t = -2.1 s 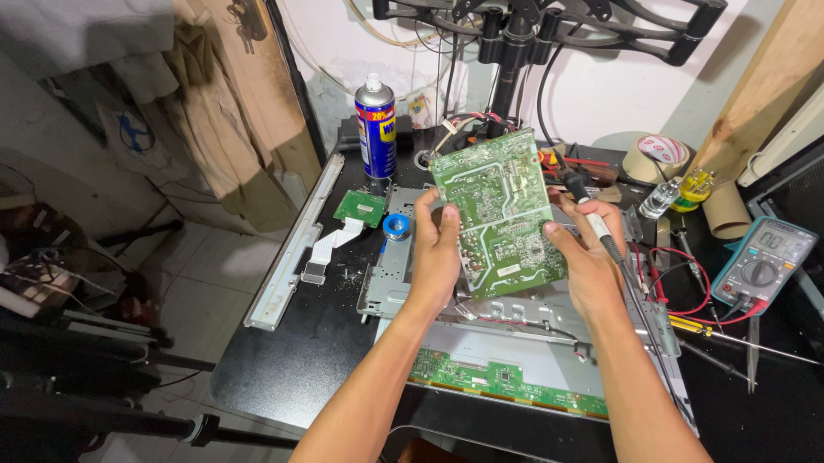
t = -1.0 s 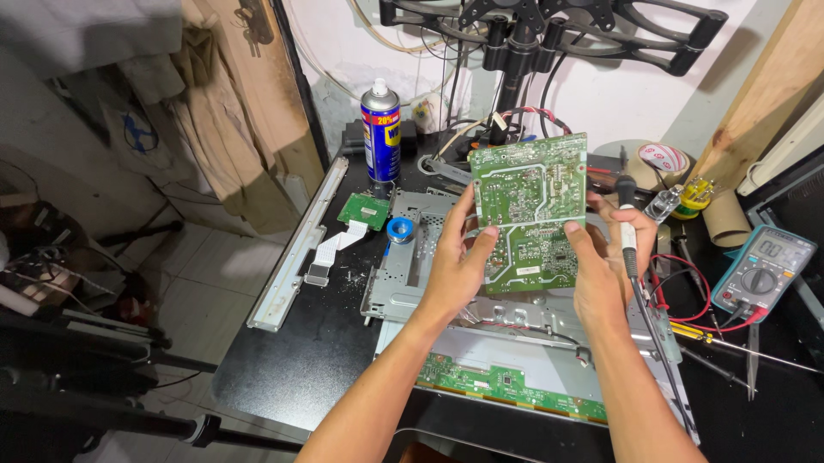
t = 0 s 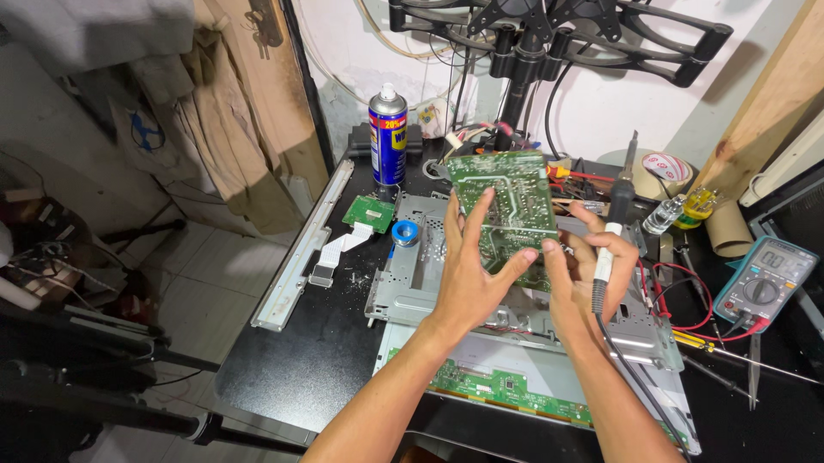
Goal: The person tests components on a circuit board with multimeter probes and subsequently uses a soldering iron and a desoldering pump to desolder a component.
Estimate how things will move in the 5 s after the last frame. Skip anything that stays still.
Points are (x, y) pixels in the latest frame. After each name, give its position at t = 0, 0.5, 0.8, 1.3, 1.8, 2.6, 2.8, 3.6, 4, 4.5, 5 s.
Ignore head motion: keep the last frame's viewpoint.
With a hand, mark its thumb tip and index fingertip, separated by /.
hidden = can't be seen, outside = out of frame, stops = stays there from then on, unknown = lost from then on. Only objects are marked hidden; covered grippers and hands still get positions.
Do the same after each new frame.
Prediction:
green and orange power circuit board: (506, 221) (520, 218) (523, 218) (502, 223) (469, 225) (477, 238) (479, 238) (478, 238) (476, 238) (477, 239) (487, 229)
white and black soldering iron: (614, 229) (627, 225) (630, 227) (617, 227) (546, 242) (622, 233) (624, 232) (623, 233) (623, 232) (617, 232) (568, 237)
left hand: (534, 256)/(486, 187) (525, 249)/(494, 192) (521, 245)/(490, 193) (526, 249)/(470, 188) (443, 210)/(471, 191) (425, 204)/(467, 203) (428, 202)/(474, 201) (430, 204)/(478, 201) (430, 203)/(484, 202) (435, 204)/(491, 206) (485, 222)/(457, 190)
right hand: (550, 247)/(595, 238) (564, 240)/(609, 234) (566, 237)/(613, 232) (551, 243)/(598, 237) (518, 279)/(535, 257) (575, 260)/(605, 242) (577, 259)/(606, 242) (574, 258)/(604, 243) (573, 255)/(603, 241) (566, 256)/(597, 240) (525, 304)/(553, 251)

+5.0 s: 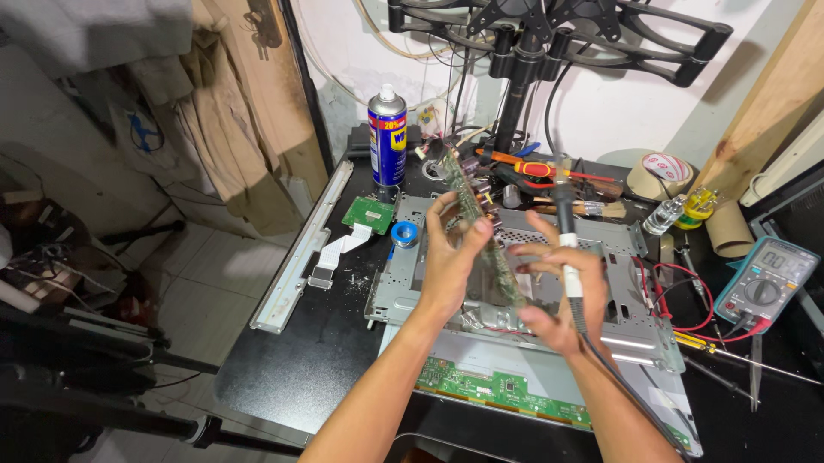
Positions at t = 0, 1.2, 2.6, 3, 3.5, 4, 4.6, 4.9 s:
green and orange power circuit board: (487, 231) (509, 230) (490, 253) (498, 260) (490, 261) stops
white and black soldering iron: (568, 239) (596, 234) (626, 225) (632, 230) (636, 234) (631, 234) (633, 233) (622, 231)
left hand: (485, 224)/(457, 192) (512, 247)/(488, 196) (453, 215)/(514, 198) (460, 217)/(530, 213) (456, 211)/(536, 213) (450, 209)/(537, 212) (458, 211)/(541, 218) (444, 211)/(521, 213)
right hand: (525, 307)/(553, 253) (556, 249)/(583, 243) (574, 237)/(607, 234) (582, 235)/(622, 229) (587, 238)/(622, 230) (589, 241)/(617, 234) (575, 238)/(615, 230) (565, 243)/(608, 230)

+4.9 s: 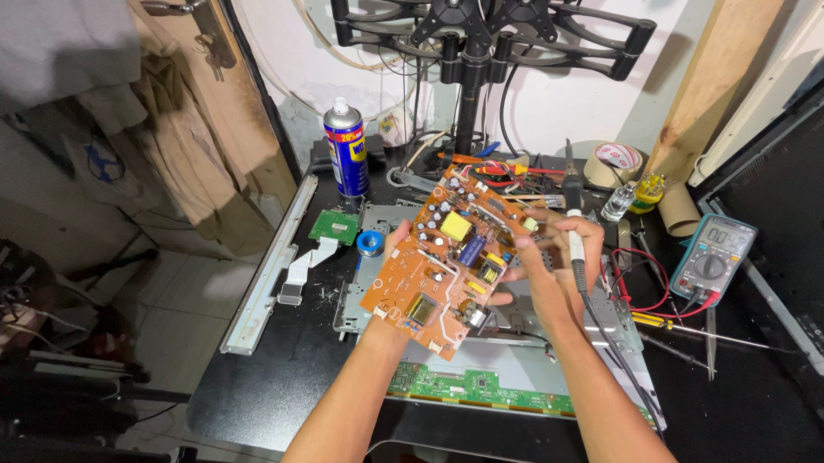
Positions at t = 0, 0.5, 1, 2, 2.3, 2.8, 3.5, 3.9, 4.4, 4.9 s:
green and orange power circuit board: (448, 262) (447, 256) (438, 237) (490, 235) (499, 232) (504, 228) (481, 258) (495, 251) (475, 211) (462, 256)
white and black soldering iron: (574, 223) (566, 223) (533, 230) (572, 221) (579, 219) (589, 220) (609, 220) (592, 220) (608, 218) (599, 218)
left hand: (404, 215)/(478, 212) (407, 215)/(480, 208) (404, 216)/(455, 211) (452, 234)/(441, 206) (456, 236)/(447, 207) (468, 243)/(453, 201) (444, 240)/(452, 220) (462, 232)/(463, 212) (430, 222)/(425, 200) (395, 213)/(410, 211)
right hand: (523, 238)/(561, 222) (518, 239)/(550, 227) (499, 275)/(518, 245) (535, 234)/(566, 224) (540, 235)/(574, 227) (545, 233)/(582, 227) (584, 215)/(600, 217) (549, 221)/(577, 212) (552, 222)/(587, 216) (579, 214)/(592, 219)

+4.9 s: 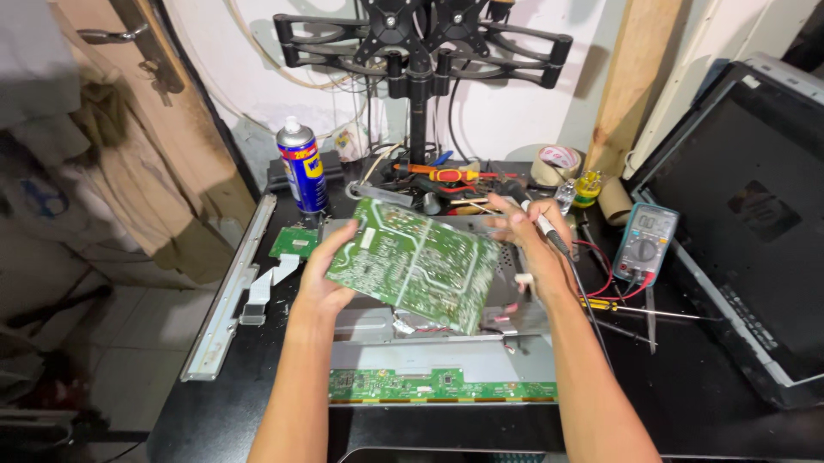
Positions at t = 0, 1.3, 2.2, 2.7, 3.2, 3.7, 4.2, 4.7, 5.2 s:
green and orange power circuit board: (416, 262) (428, 253) (431, 260) (431, 264) (430, 262) (433, 262) (431, 242) (430, 245) (435, 257)
white and black soldering iron: (536, 216) (494, 236) (493, 245) (495, 245) (520, 222) (490, 242) (493, 239) (486, 238) (494, 237)
left hand: (349, 226)/(363, 223) (395, 261)/(389, 237) (403, 269)/(395, 243) (406, 263)/(391, 241) (343, 266)/(328, 239) (419, 287)/(404, 248) (419, 276)/(403, 227) (417, 272)/(397, 237) (422, 288)/(401, 240)
right hand: (518, 214)/(530, 218) (466, 260)/(488, 250) (467, 275)/(485, 259) (469, 279)/(485, 260) (511, 224)/(513, 203) (472, 259)/(481, 235) (464, 265)/(476, 237) (477, 243)/(472, 233) (470, 255)/(481, 231)

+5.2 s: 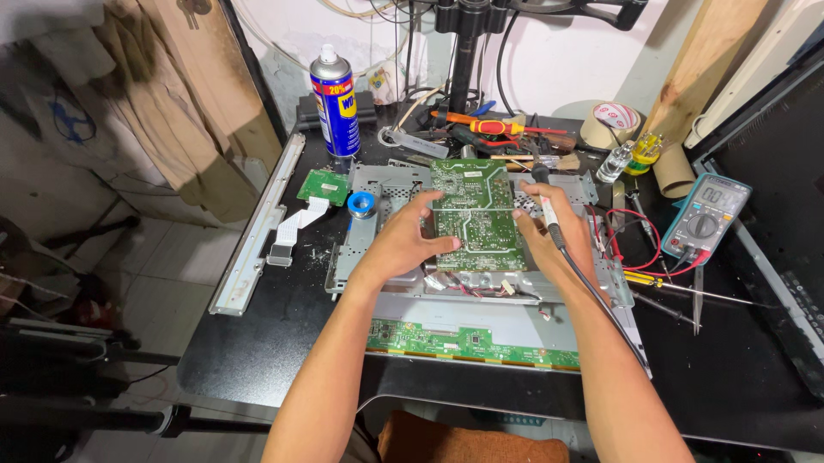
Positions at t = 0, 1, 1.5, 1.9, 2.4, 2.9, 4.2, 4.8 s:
white and black soldering iron: (545, 198) (554, 201) (536, 204) (551, 195) (599, 216) (594, 221) (596, 247) (591, 249)
blue solder wire spool: (362, 203) (362, 203) (362, 203) (362, 203) (368, 210) (425, 194) (462, 221) (465, 223)
left hand: (458, 246)/(439, 193) (455, 236)/(439, 186) (441, 248)/(426, 190) (426, 214)/(410, 185) (380, 228)/(374, 191) (439, 210)/(437, 177) (473, 231)/(474, 223) (474, 232)/(481, 220)
right hand: (515, 216)/(530, 190) (523, 212)/(536, 192) (507, 221)/(517, 195) (542, 194)/(539, 178) (608, 207)/(588, 206) (579, 220)/(590, 210) (592, 228)/(602, 242) (590, 230)/(598, 244)

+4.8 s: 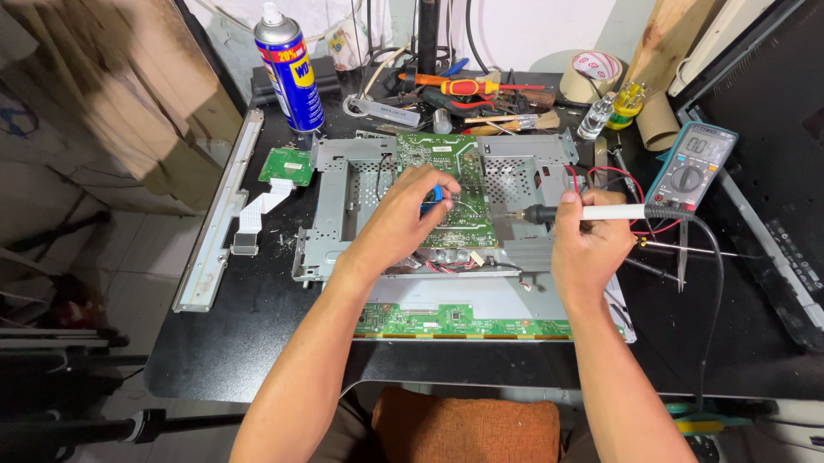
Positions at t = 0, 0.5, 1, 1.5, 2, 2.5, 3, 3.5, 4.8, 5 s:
white and black soldering iron: (570, 213) (573, 214) (571, 214) (575, 220) (560, 224) (557, 226) (562, 225) (556, 227) stops
right hand: (568, 194)/(577, 207) (571, 192)/(578, 207) (572, 194)/(579, 210) (576, 199)/(581, 215) (553, 207)/(565, 217) (553, 209)/(563, 218) (555, 208)/(565, 218) (548, 211)/(561, 219) stops

